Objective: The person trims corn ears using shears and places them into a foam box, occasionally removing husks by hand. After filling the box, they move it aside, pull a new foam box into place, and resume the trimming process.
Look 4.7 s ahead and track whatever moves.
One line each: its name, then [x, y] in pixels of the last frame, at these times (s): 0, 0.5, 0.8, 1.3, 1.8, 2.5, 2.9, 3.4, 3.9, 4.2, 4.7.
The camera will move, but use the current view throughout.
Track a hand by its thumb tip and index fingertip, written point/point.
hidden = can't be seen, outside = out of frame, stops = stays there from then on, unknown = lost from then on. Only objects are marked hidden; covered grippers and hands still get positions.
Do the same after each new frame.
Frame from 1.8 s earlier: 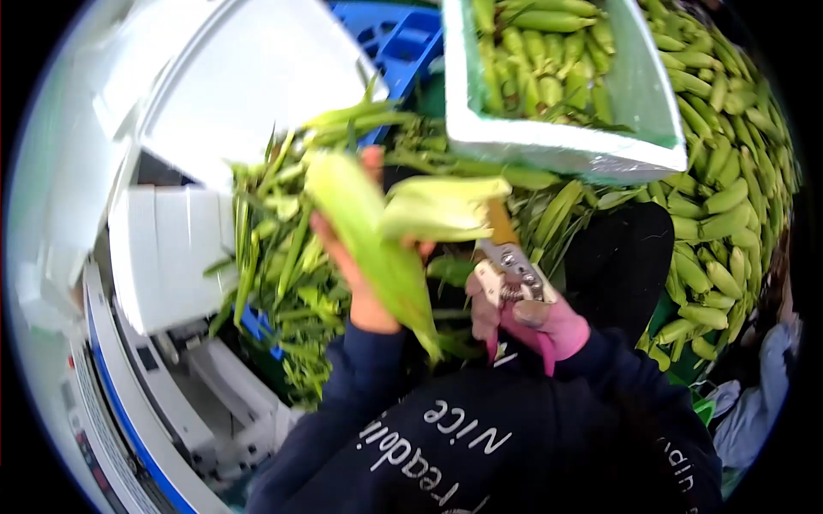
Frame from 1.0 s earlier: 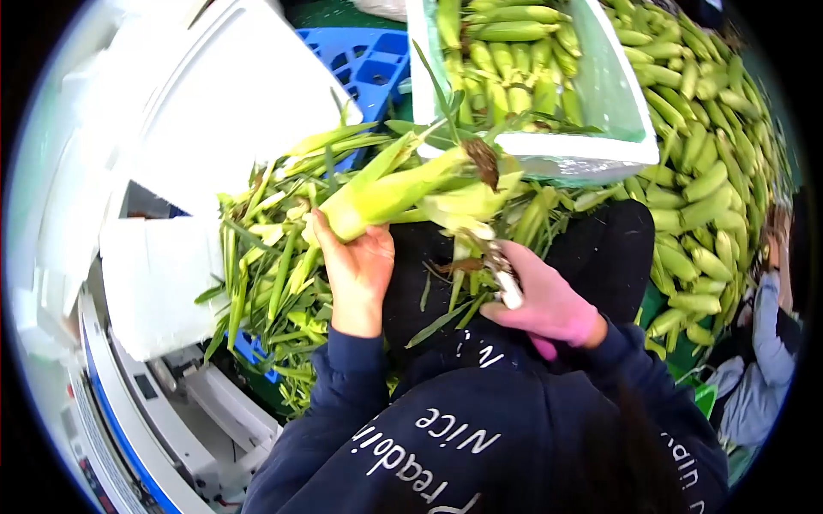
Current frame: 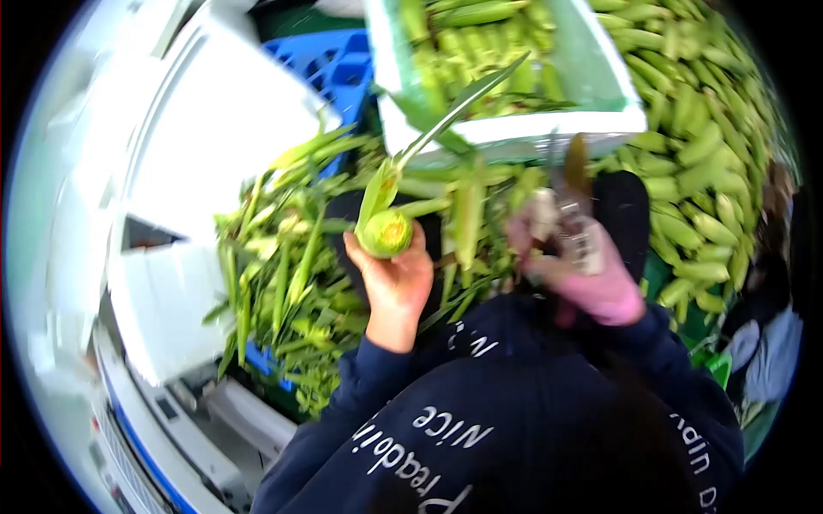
pink-handled pruning shears: [572, 225] [588, 238] [751, 202] [672, 205] [628, 157] [505, 233] [438, 274] [472, 228] [541, 217] [577, 213] [611, 209]
green corn ear: [386, 231] [567, 261] [738, 171] hidden hidden hidden hidden hidden hidden hidden hidden
green corn ear: hidden [449, 79] [449, 79] [502, 74] [419, 81] [347, 241] [297, 207] [366, 205] [410, 214] [459, 214] [533, 222]
left hand: [352, 231]/[379, 214] [504, 202]/[509, 196] [393, 72]/[395, 72] [526, 87]/[513, 71] [462, 46]/[466, 38] [299, 236]/[358, 187] [263, 217]/[254, 190] [308, 222]/[328, 192] [363, 210]/[393, 185] [434, 202]/[469, 192] [542, 221]/[525, 240]
right hand: [534, 279]/[519, 225] [582, 255]/[575, 218] [754, 198]/[743, 180] [679, 209]/[666, 197] [617, 186]/[603, 132] [491, 272]/[485, 260] [428, 324]/[424, 290] [453, 267]/[452, 251] [510, 247]/[496, 226] [544, 239]/[531, 209] [587, 229]/[576, 202]

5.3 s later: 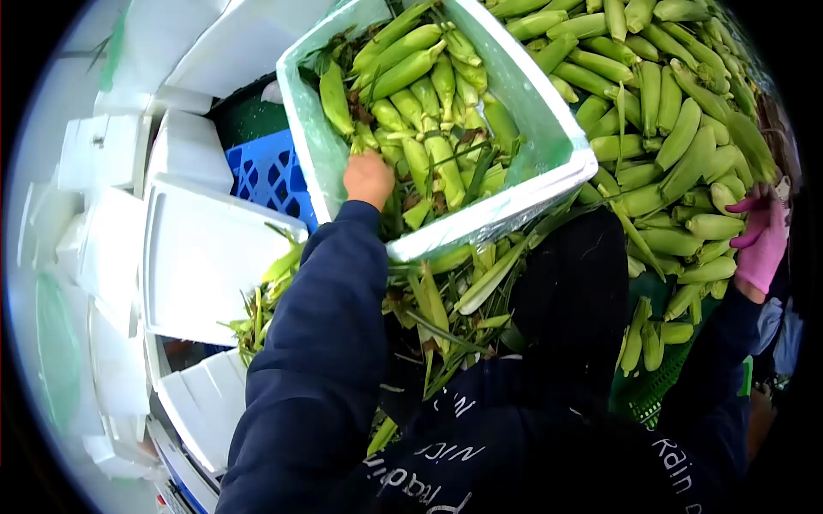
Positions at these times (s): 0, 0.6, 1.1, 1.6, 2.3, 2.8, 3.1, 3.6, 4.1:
pink-handled pruning shears: [775, 199] [588, 280] [462, 353] [352, 436] [358, 412] [371, 375] [377, 390] [413, 372] [530, 322]
green corn ear: [369, 148] [340, 140] [400, 349] [308, 411] [270, 371] [322, 359] [320, 358] [332, 375] [474, 333]
left hand: [375, 161]/[366, 153] [343, 133]/[328, 105] [420, 393]/[385, 331] [286, 441]/[292, 378] [246, 394]/[249, 375] [293, 375]/[308, 355] [290, 374]/[306, 358] [333, 389]/[329, 355] [375, 370]/[358, 359]
right hand: [769, 199]/[761, 177] [563, 323]/[566, 251] [477, 375]/[454, 332] [360, 473]/[342, 432] [366, 440]/[357, 399] [378, 387]/[371, 363] [376, 424]/[365, 393] [395, 403]/[392, 386] [497, 357]/[494, 332]

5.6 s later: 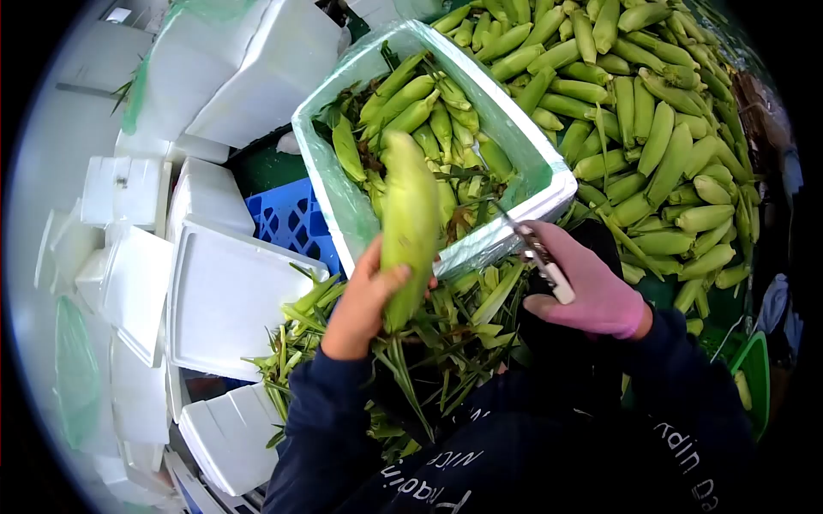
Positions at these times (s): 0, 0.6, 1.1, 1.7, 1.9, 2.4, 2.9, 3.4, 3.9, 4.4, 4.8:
pink-handled pruning shears: [543, 260] [477, 377] [505, 355] [398, 384] [412, 380] [430, 379] [435, 359] [495, 331] [611, 239] [645, 218] [550, 278]
green corn ear: [409, 229] [421, 379] [335, 389] [316, 392] [340, 374] [348, 368] [394, 379] [460, 339] [562, 273] [657, 143] hidden
green corn ear: hidden [442, 200] [442, 200] [442, 200] [442, 200] [442, 200] [442, 200] [442, 200] [442, 200] [448, 201] [375, 203]
left hand: [405, 264]/[417, 231] [431, 421]/[406, 366] [315, 388]/[323, 369] [292, 408]/[298, 370] [311, 390]/[323, 358] [316, 377]/[333, 352] [358, 365]/[392, 349] [456, 352]/[446, 362] [463, 246]/[478, 263] [455, 188]/[447, 199] [379, 241]/[390, 212]
right hand: [534, 305]/[526, 232] [483, 410]/[473, 400] [494, 393]/[474, 342] [400, 423]/[399, 399] [410, 418]/[403, 381] [426, 410]/[419, 394] [423, 393]/[423, 374] [475, 355]/[471, 333] [614, 258]/[594, 247] [639, 225]/[624, 207] [529, 323]/[527, 266]

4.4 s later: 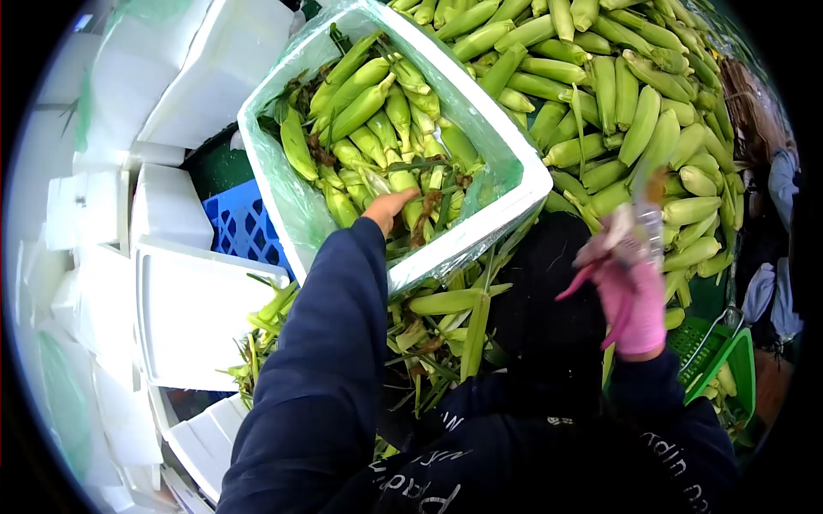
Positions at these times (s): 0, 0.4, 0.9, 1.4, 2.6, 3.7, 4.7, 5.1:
pink-handled pruning shears: [637, 238] [520, 322] [408, 420] [398, 402] [381, 402] [407, 411] [462, 407] [469, 380]
green corn ear: [408, 197] [306, 237] [348, 388] [304, 407] [377, 427] [367, 431] [407, 414] [426, 402]
left hand: [414, 183]/[407, 193] [313, 286]/[328, 240] [379, 425]/[328, 389] [280, 422]/[319, 388] [377, 436]/[357, 415] [381, 450]/[371, 407] [444, 434]/[427, 393] [447, 426]/[426, 384]
right hand: [630, 248]/[611, 219] [494, 372]/[493, 304] [433, 433]/[409, 404] [394, 430]/[387, 402] [385, 429]/[374, 420] [410, 446]/[406, 427] [444, 436]/[428, 400] [457, 414]/[442, 377]

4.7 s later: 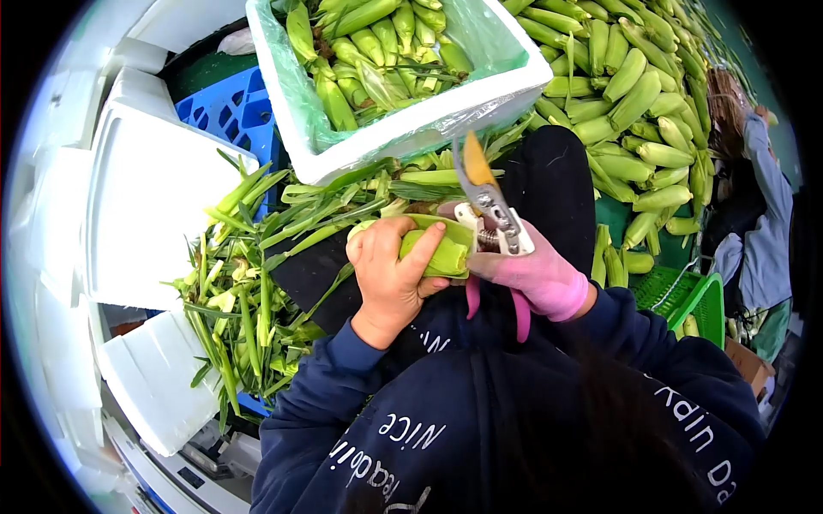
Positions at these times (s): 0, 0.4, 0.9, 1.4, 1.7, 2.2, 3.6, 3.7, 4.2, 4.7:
pink-handled pruning shears: [492, 221] [490, 205] [533, 180] [728, 96] [640, 192] [588, 230] [532, 293] [551, 304] [561, 278] hidden
green corn ear: [414, 248] [435, 240] [465, 230] [677, 58] hidden hidden hidden hidden hidden hidden
left hand: [457, 282]/[439, 224] [463, 269]/[434, 219] [415, 219]/[415, 207] [496, 260]/[516, 217] [463, 221]/[495, 181] [388, 208]/[388, 206] [233, 357]/[256, 327] [221, 428]/[248, 398] [210, 406]/[203, 365] [364, 153]/[370, 124]
right hand: [472, 260]/[444, 224] [477, 247]/[455, 209] [516, 221]/[485, 181] [722, 94]/[699, 76] [638, 206]/[618, 187] [593, 234]/[570, 229] [538, 328]/[522, 322] [560, 336]/[535, 330] [568, 297]/[539, 289] unknown

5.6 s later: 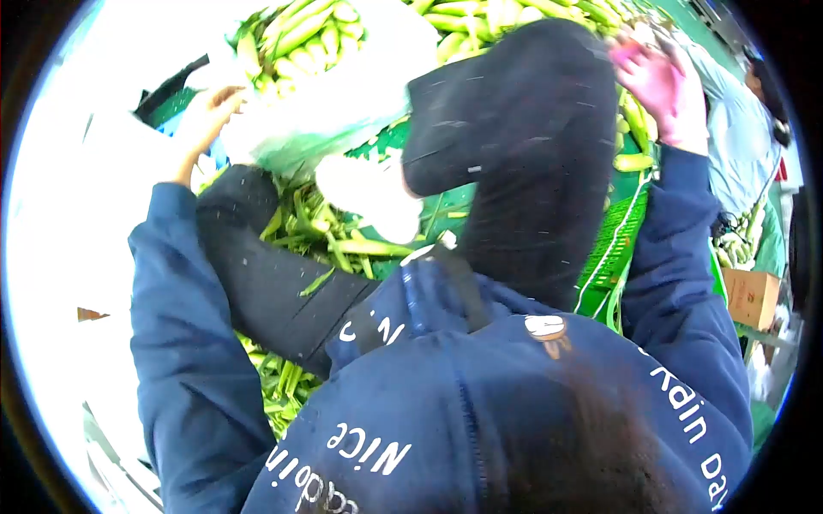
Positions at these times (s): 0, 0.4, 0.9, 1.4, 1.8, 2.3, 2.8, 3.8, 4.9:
pink-handled pruning shears: [640, 45] hidden hidden hidden hidden hidden [404, 225] [557, 113] outside
white foam box with green liner: [321, 64] [324, 77] [327, 62] [324, 65] [324, 70] [324, 70] [324, 70] [319, 64] [338, 106]
left hand: [239, 99]/[247, 88] [247, 94]/[257, 73] [254, 104]/[258, 90] [267, 108]/[273, 94] [272, 131]/[281, 119] [441, 241]/[443, 237] [302, 255]/[303, 240] [318, 82]/[317, 69] [220, 39]/[220, 28]
right hand: [665, 51]/[628, 35] [685, 82]/[672, 73] [636, 50]/[621, 41] [619, 97]/[623, 88] [535, 120]/[545, 104] [444, 205]/[449, 188] [396, 235]/[398, 228] [539, 123]/[550, 116] outside

